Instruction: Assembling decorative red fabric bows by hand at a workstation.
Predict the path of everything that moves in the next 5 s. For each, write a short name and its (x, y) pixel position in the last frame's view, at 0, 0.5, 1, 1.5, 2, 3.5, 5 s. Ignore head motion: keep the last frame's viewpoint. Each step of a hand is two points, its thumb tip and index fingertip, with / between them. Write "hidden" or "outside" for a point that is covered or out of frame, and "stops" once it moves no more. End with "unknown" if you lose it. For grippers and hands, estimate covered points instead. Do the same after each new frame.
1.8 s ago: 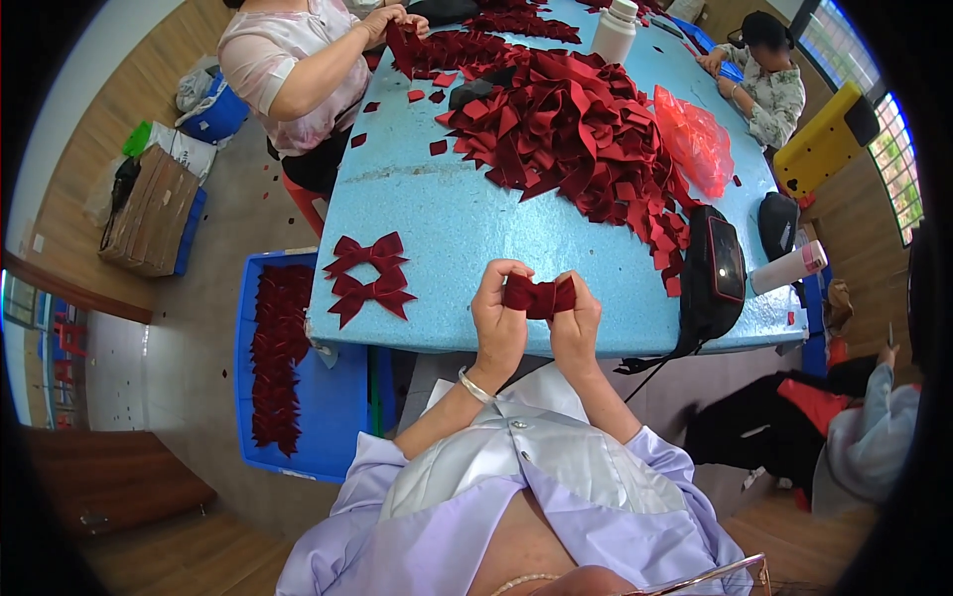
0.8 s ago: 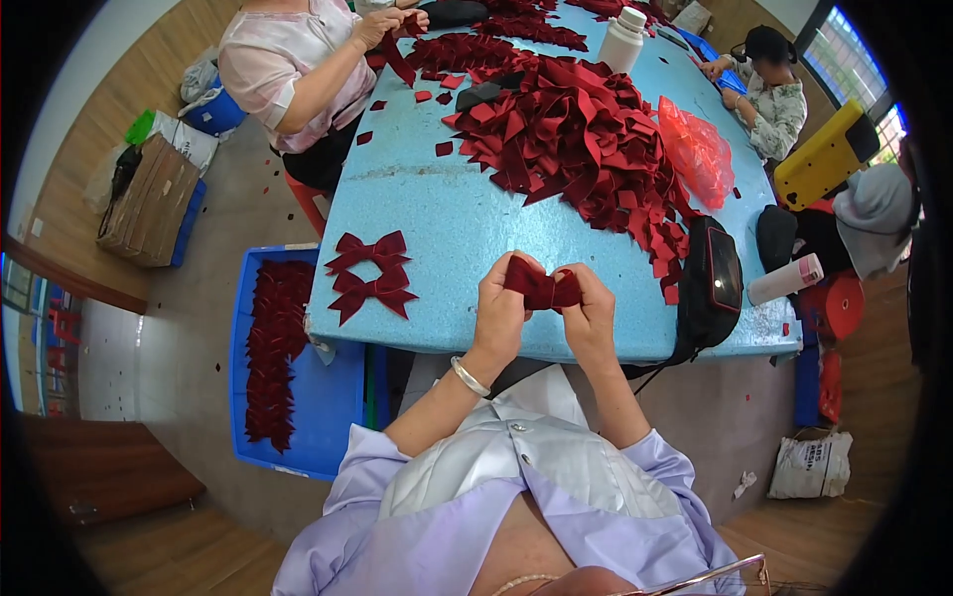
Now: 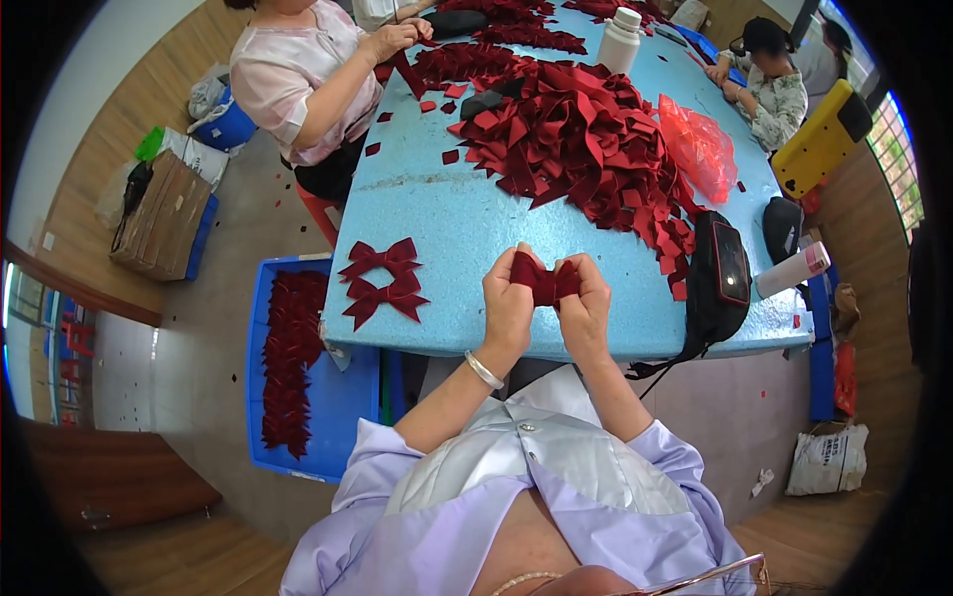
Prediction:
left hand: (531, 257)/(541, 267) (518, 247)/(535, 269) (512, 246)/(535, 273) (539, 270)/(543, 272) (538, 268)/(538, 278) (506, 249)/(533, 273) (529, 236)/(536, 248)
right hand: (561, 278)/(556, 276) (562, 271)/(557, 286) (564, 273)/(559, 288) (569, 270)/(565, 279) (567, 285)/(563, 280) (558, 280)/(559, 291) (558, 253)/(557, 256)

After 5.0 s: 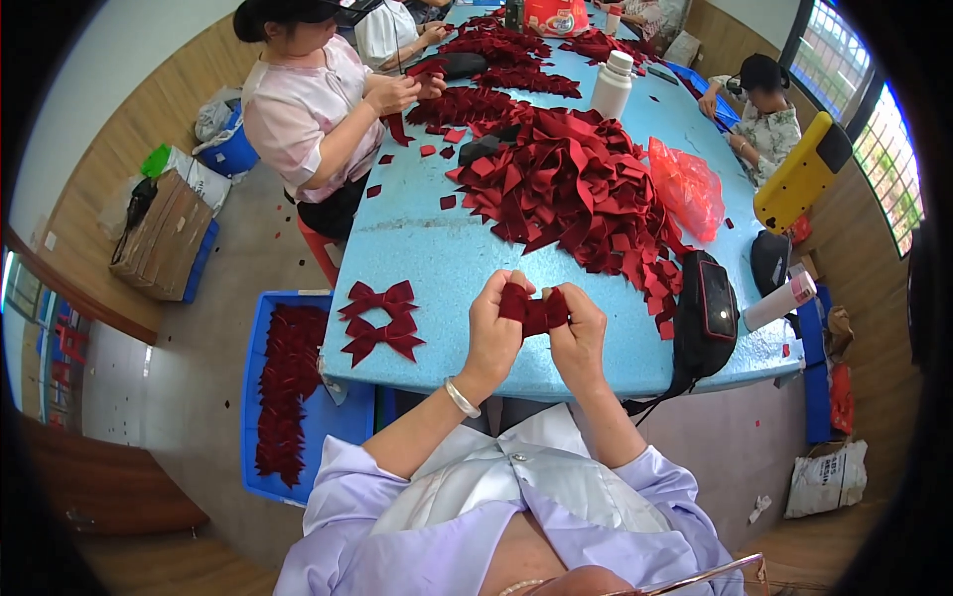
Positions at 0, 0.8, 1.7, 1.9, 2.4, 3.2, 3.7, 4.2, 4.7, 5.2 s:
dark red velvet bow: (535, 313) (542, 320) (537, 326) (534, 328) (535, 331) (544, 328) (543, 332) (534, 339) stops
left hand: (521, 283)/(528, 294) (513, 274)/(533, 313) (514, 287)/(528, 321) (510, 288)/(525, 320) (510, 293)/(524, 322) (535, 307)/(532, 320) (536, 310)/(535, 329) (531, 317)/(534, 340) (520, 308)/(524, 323) (520, 312)/(527, 331)
right hand: (548, 299)/(548, 302) (559, 299)/(554, 319) (551, 305)/(548, 327) (548, 307)/(546, 327) (547, 311)/(547, 325) (552, 315)/(548, 321) (548, 315)/(549, 329) (544, 327)/(545, 336) (546, 319)/(543, 337) (551, 331)/(548, 338)

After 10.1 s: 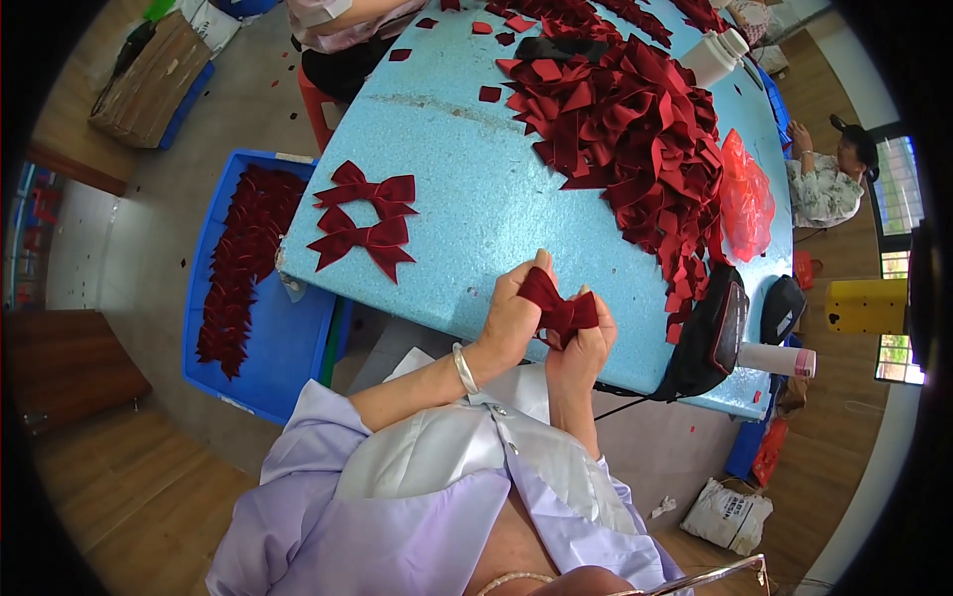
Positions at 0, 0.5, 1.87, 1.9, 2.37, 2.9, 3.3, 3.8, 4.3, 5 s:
dark red velvet bow: (560, 313) (556, 301) (557, 265) (559, 265) (555, 278) (553, 280) (561, 274) stops
left hand: (543, 253)/(550, 296) (541, 247)/(549, 280) (552, 213)/(548, 253) (553, 214)/(548, 254) (553, 224)/(545, 267) (546, 232)/(538, 276) (563, 235)/(554, 271) (548, 230)/(554, 265) (547, 228)/(559, 263) (555, 232)/(557, 264)
right hand: (587, 293)/(577, 311) (580, 283)/(567, 299) (581, 243)/(560, 267) (582, 244)/(561, 267) (580, 255)/(565, 278) (578, 262)/(563, 280) (583, 260)/(576, 274) (578, 258)/(576, 276) (584, 261)/(585, 278) (583, 256)/(576, 281)

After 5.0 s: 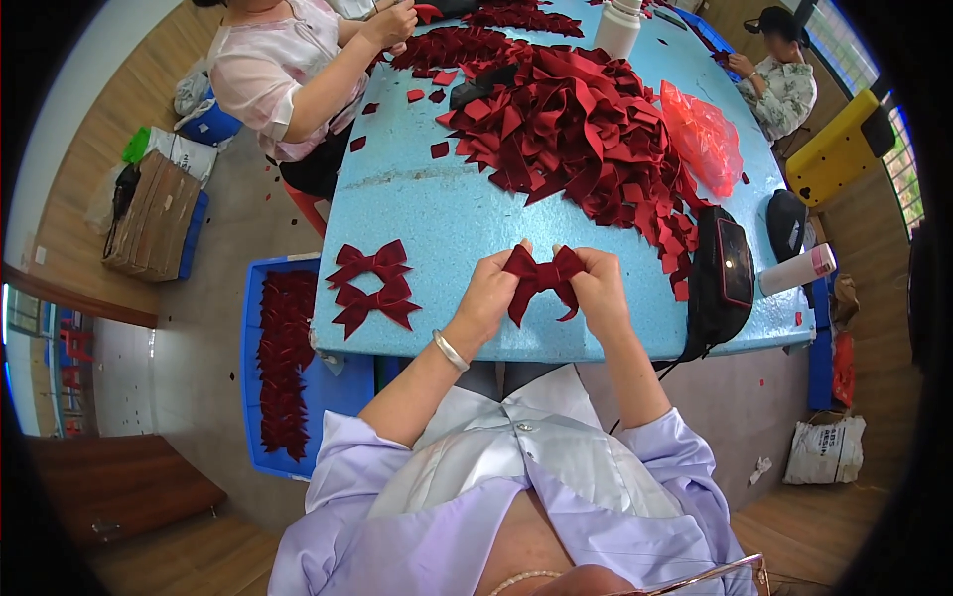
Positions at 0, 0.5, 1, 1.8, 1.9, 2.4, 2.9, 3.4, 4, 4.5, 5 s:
dark red velvet bow: (545, 276) (539, 283) (533, 289) (535, 270) (539, 274) (535, 277) (532, 285) (532, 294) (530, 302) stops
left hand: (523, 242)/(536, 268) (522, 250)/(534, 273) (522, 266)/(528, 277) (518, 244)/(526, 256) (524, 250)/(531, 261) (510, 237)/(531, 261) (501, 243)/(526, 271) (500, 253)/(527, 284) (503, 261)/(524, 295) stops
right hand: (556, 252)/(560, 277) (547, 260)/(549, 286) (543, 271)/(542, 290) (547, 256)/(539, 268) (553, 256)/(546, 266) (551, 255)/(545, 279) (553, 259)/(543, 291) (556, 268)/(551, 300) (553, 277)/(549, 301) stops

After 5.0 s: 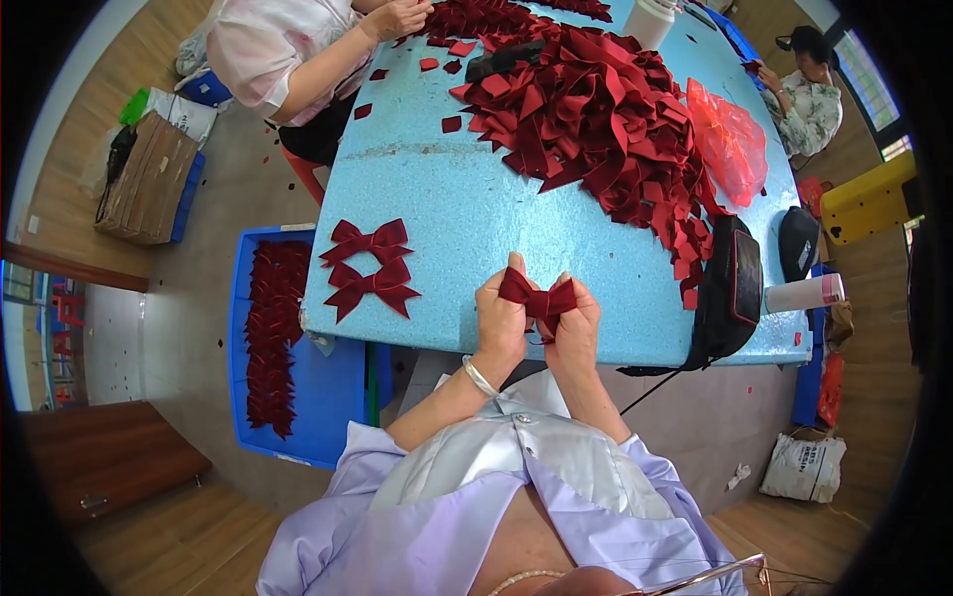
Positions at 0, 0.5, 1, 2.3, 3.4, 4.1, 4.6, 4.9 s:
dark red velvet bow: (538, 302) (544, 303) (540, 299) (540, 301) (541, 302) (537, 319) (534, 326) (535, 333)
left hand: (513, 256)/(528, 294) (521, 257)/(528, 293) (510, 256)/(526, 288) (505, 255)/(530, 291) (526, 273)/(530, 304) (523, 299)/(527, 309) (514, 292)/(518, 302) (520, 298)/(516, 300)
right hand: (564, 277)/(558, 298) (568, 276)/(562, 299) (569, 274)/(562, 297) (567, 275)/(561, 294) (560, 273)/(553, 299) (553, 294)/(550, 321) (556, 303)/(549, 325) (562, 309)/(551, 334)

